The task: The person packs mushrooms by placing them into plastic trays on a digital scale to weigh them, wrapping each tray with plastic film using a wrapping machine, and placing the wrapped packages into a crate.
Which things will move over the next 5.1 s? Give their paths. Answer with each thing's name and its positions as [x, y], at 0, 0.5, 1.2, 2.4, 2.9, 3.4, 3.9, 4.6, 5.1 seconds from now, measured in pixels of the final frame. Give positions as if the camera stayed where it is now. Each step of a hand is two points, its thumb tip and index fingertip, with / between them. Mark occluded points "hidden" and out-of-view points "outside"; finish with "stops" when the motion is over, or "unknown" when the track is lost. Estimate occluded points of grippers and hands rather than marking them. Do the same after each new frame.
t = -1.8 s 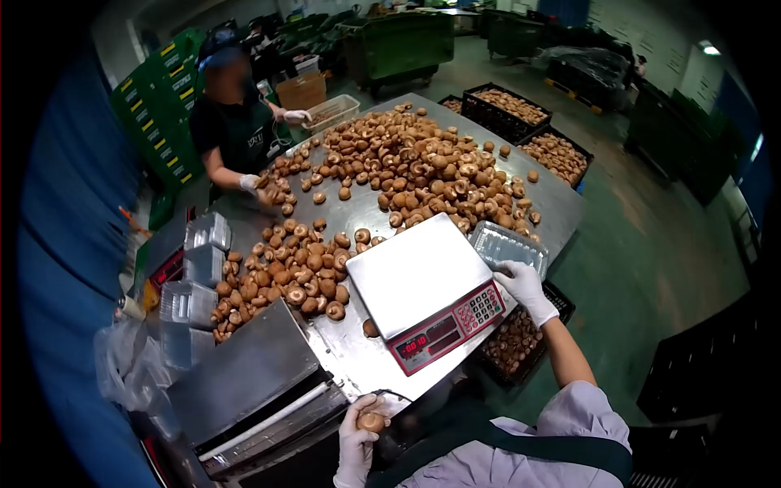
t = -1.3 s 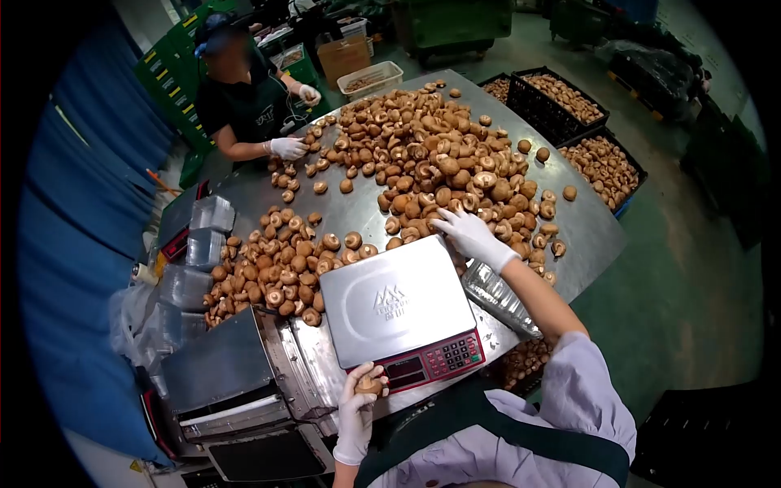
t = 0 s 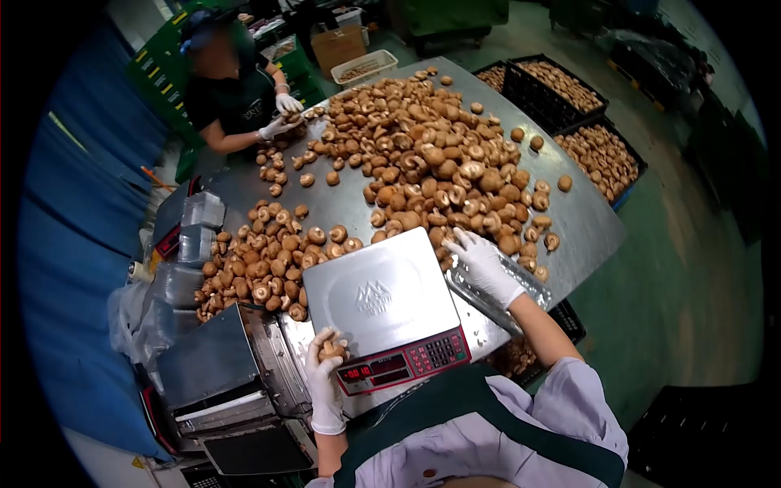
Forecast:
brown shiitake mushroom: [331, 351] [326, 336] [313, 324] [340, 320] [303, 341] [281, 333] [296, 336] [288, 298] [290, 298]
clear plastic tray: [494, 290] [494, 290] [494, 290] [497, 283] [414, 236] [374, 303] stops
left hand: [337, 364]/[328, 331] [333, 344]/[324, 317] [320, 331]/[311, 308] [350, 324]/[334, 300] [293, 337]/[305, 328] [294, 335]/[264, 325] [280, 338]/[296, 334] [262, 297]/[281, 280] [263, 285]/[280, 274]
right hand: [461, 267]/[447, 241] [435, 248]/[420, 223] [383, 196]/[362, 185] [498, 313]/[504, 310] [433, 289]/[424, 283] [398, 306]/[396, 295] [317, 234]/[323, 228] [280, 261]/[281, 240] [281, 278]/[270, 251]

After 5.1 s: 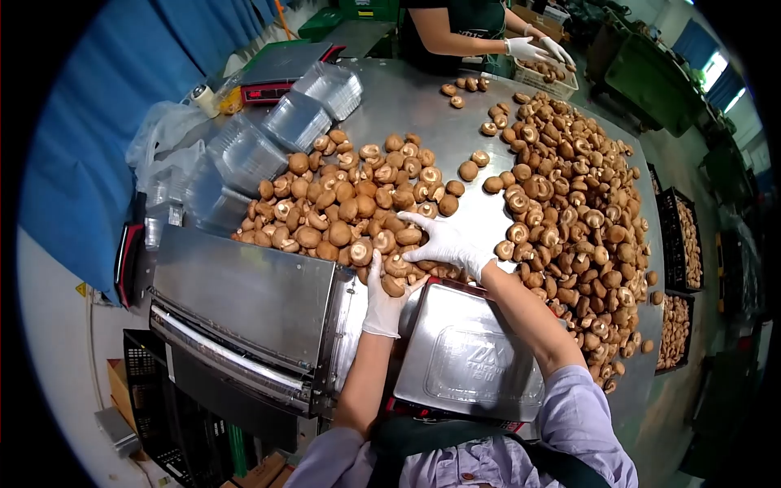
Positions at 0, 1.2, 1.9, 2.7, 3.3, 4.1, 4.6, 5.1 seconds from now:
clear plastic tray: [481, 366] [481, 366] [481, 366] [481, 366] [481, 366] [481, 366] [481, 366] [499, 365]
handful of shiitake mushrooms: [397, 254] [508, 347] [507, 372] [505, 372] [502, 369] [505, 375] [508, 369] [505, 375]
left hand: [372, 250]/[396, 246] [496, 335]/[506, 316] [481, 369]/[494, 341] [433, 344]/[431, 319] [470, 377]/[476, 339] [460, 364]/[465, 338] [473, 377]/[484, 353] [472, 375]/[479, 350]
right hand: [404, 262]/[403, 213] [513, 361]/[540, 331] [509, 407]/[530, 367] [552, 399]/[573, 374] [520, 381]/[540, 361] [549, 385]/[564, 363] [537, 386]/[550, 377] [545, 390]/[548, 387]

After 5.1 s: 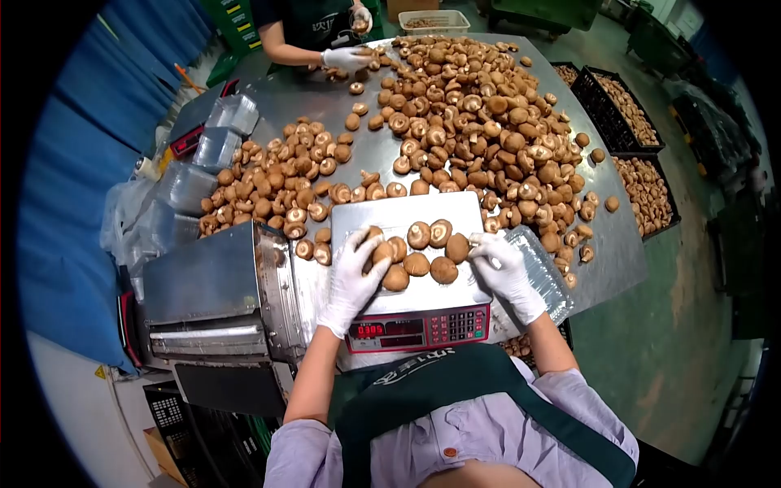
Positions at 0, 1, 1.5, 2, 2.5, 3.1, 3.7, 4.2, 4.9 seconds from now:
clear plastic tray: [421, 255] [397, 255] [238, 259] [193, 291] [181, 297] [181, 297] [179, 298] [179, 365] [240, 409]
handful of shiitake mushrooms: [417, 254] [396, 252] [238, 257] [192, 288] [181, 295] [181, 295] [179, 296] [179, 365] [240, 410]
sheet of clear plastic film: hidden hidden hidden [214, 334] [207, 330] [175, 252] [193, 281] [190, 354] [244, 398]
left hand: [386, 265]/[379, 238] [334, 261]/[335, 249] [196, 265]/[202, 255] [165, 304]/[169, 295] [170, 342]/[169, 338] [141, 263]/[132, 240] [156, 283]/[169, 288] [161, 358]/[165, 357] [223, 406]/[225, 407]
right hand: [477, 259]/[475, 253] [468, 245]/[472, 244] [288, 243]/[305, 243] [229, 285]/[240, 281] [238, 343]/[230, 334] [188, 236]/[186, 221] [215, 270]/[225, 260] [230, 365]/[228, 351] [280, 411]/[292, 404]

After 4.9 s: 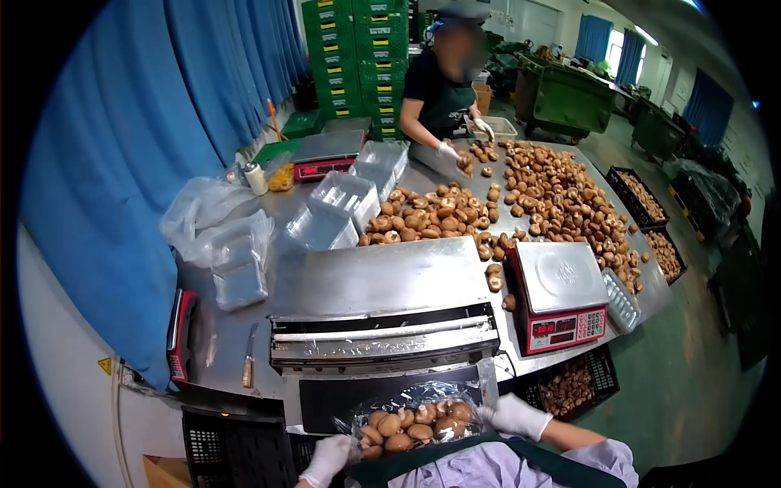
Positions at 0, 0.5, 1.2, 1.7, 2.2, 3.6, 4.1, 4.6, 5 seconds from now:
clear plastic tray: [415, 425] [426, 441] [375, 469] [241, 454] [255, 436] [242, 443] [242, 443] hidden hidden
handful of shiitake mushrooms: [415, 426] [426, 443] [374, 473] [242, 456] [255, 436] [242, 443] [242, 443] hidden hidden
sheet of clear plastic film: [415, 414] [426, 430] [383, 459] [242, 453] [256, 436] [242, 443] [242, 443] hidden hidden
left hand: [355, 437]/[352, 440] [406, 437]/[417, 439] [352, 452]/[349, 435] [236, 472]/[248, 466] [246, 446]/[254, 439] [303, 464]/[296, 475] [294, 398]/[279, 391] [405, 369]/[393, 357] [520, 350]/[512, 343]
right hand: [476, 411]/[480, 407] [451, 420]/[441, 420] [391, 439]/[384, 439] [380, 410]/[375, 410] [381, 409]/[374, 411] [374, 417]/[370, 413] outside [555, 364]/[561, 348] [608, 308]/[613, 307]

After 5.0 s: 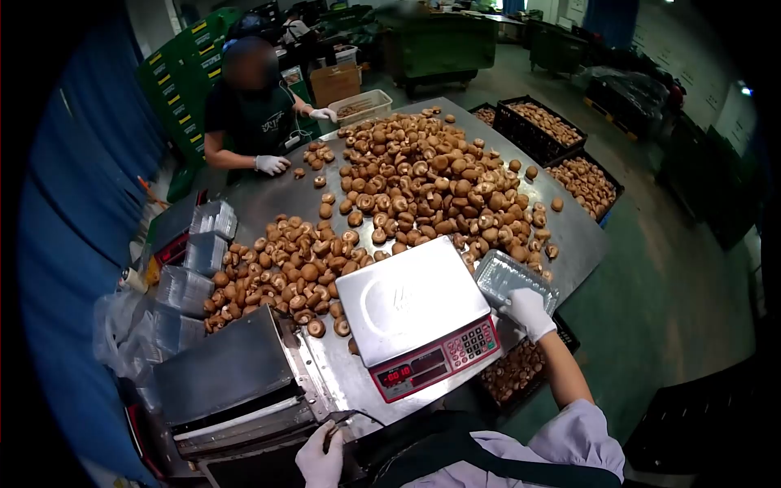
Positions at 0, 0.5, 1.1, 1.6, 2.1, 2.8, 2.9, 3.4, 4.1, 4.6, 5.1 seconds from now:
clear plastic tray: [515, 285] [514, 288] [444, 292] [412, 310] stops
handful of shiitake mushrooms: hidden hidden hidden hidden [311, 261] [305, 260] [303, 255] [391, 267] [407, 296] stops
left hand: [335, 433]/[327, 424] [361, 375]/[357, 368] [323, 356]/[328, 361] [295, 324]/[310, 323] [279, 282]/[305, 274] [282, 264]/[301, 258] [282, 256]/[301, 252] [373, 251]/[381, 245] [394, 302]/[376, 272] [316, 302]/[290, 301] [326, 295]/[315, 287]
right hand: [499, 310]/[508, 305] [512, 308]/[514, 305] [487, 296]/[480, 292] [370, 219]/[371, 225] [311, 222]/[310, 228] [301, 256]/[294, 240] [302, 249]/[295, 231] [397, 272]/[404, 234] [444, 303]/[431, 271] [466, 289]/[461, 258] [471, 285]/[468, 260]

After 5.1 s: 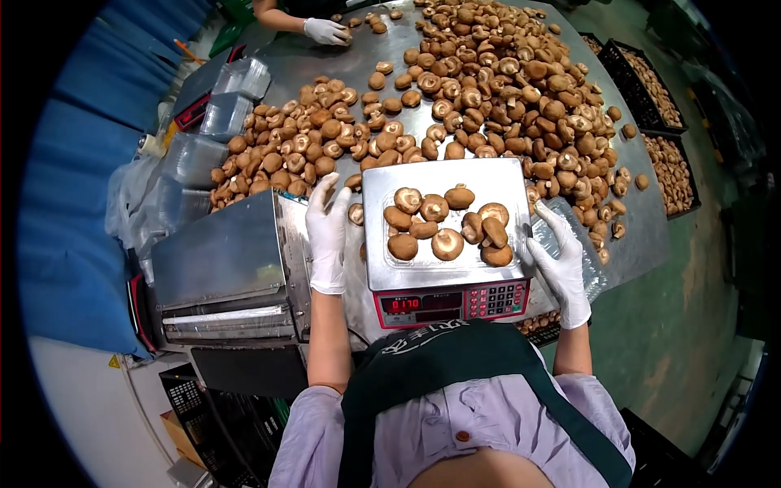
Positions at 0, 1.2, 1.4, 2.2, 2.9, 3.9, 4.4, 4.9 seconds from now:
clear plastic tray: [445, 229] [445, 229] [445, 229] [445, 229] [445, 229] [313, 249] [202, 268] [190, 280]
handful of shiitake mushrooms: [447, 226] [437, 224] [458, 226] [461, 240] [449, 242] [308, 251] [198, 267] [189, 277]
left hand: [346, 192]/[335, 177] [401, 203]/[400, 203] [439, 218]/[437, 207] [446, 253]/[439, 220] [350, 217]/[344, 201] [249, 259]/[251, 246] [179, 273]/[181, 265] [178, 332]/[180, 326]
right hand: [529, 243]/[538, 210] [471, 232]/[471, 195] [486, 214]/[489, 180] [470, 236]/[468, 217] [565, 221]/[561, 208] [393, 248]/[399, 241] [234, 267]/[247, 263] [260, 322]/[254, 309]

